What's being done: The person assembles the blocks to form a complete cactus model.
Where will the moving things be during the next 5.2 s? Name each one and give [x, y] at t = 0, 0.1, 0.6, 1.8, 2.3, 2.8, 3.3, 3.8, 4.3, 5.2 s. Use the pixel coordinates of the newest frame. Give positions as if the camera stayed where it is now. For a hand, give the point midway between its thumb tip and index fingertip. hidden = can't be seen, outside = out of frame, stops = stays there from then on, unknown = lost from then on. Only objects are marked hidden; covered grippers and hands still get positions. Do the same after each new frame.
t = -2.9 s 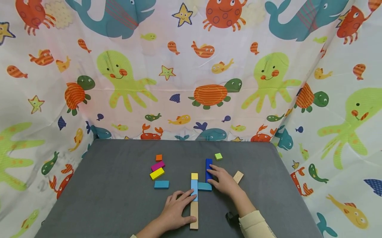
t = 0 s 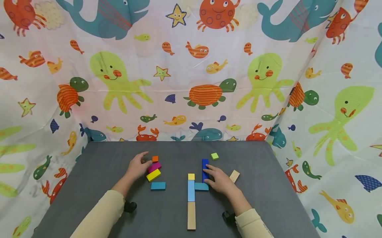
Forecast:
orange cube block: [155, 159] [155, 159] [155, 159] [164, 156] [173, 157] [180, 161] [187, 166] [190, 169] [190, 169] [181, 165]
left hand: [152, 156] [152, 155] [152, 157] [166, 155] [176, 157] [184, 160] [191, 165] [193, 169] [193, 169] [169, 166]

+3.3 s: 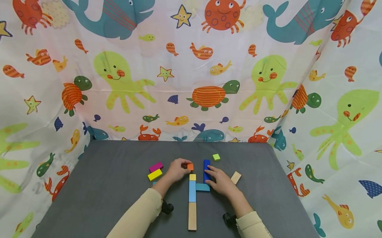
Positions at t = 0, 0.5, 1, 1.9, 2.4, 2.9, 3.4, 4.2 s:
left hand: [193, 166] [195, 169] [194, 169] [170, 166] [168, 177] [167, 183] [166, 183] [190, 169]

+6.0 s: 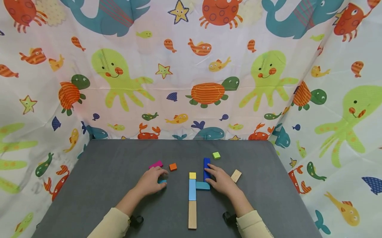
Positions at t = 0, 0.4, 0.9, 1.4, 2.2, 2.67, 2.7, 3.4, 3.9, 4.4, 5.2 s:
teal rectangular block: [162, 182] [164, 182] [165, 185] [178, 173] [191, 165] stops
left hand: [169, 177] [169, 180] [169, 184] [180, 172] [194, 164] [195, 166] [195, 166] [198, 182] [199, 188] stops

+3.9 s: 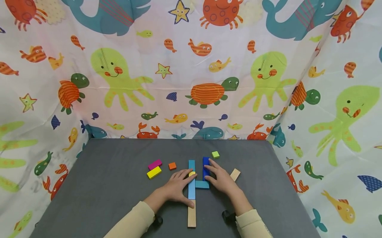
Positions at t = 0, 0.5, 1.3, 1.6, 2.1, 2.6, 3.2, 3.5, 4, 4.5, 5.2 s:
short natural wood block: [235, 175] [234, 175] [233, 176] [232, 175] [214, 157] [198, 147] [191, 154] stops
lime green cube block: [215, 155] [215, 155] [215, 155] [215, 155] [215, 155] [215, 155] [215, 155] [215, 155] [215, 155] [215, 155] [210, 148]
right hand: [206, 171] [220, 172] [235, 175] [232, 173] [215, 156] [199, 145] [192, 153] [192, 154] [200, 146] [214, 151] [210, 148]

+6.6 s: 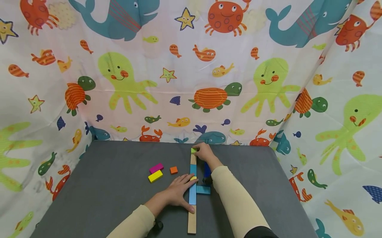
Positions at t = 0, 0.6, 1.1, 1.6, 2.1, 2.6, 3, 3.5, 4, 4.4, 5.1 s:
yellow rectangular block: [155, 176] [155, 176] [155, 176] [155, 176] [155, 176] [155, 176] [155, 176] [158, 175] [158, 175] [167, 177] [182, 173]
right hand: [195, 150] [194, 150] [196, 147] [198, 150] [204, 170] [205, 177] stops

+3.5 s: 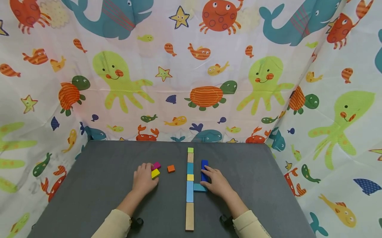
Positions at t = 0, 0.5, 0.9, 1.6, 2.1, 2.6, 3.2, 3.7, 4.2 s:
yellow rectangular block: [155, 174] [155, 174] [164, 176] [179, 171] [177, 173] [181, 173] stops
left hand: [159, 172] [156, 175] [166, 176] [182, 171] [180, 172] [183, 172] [180, 170] [160, 165] [157, 168]

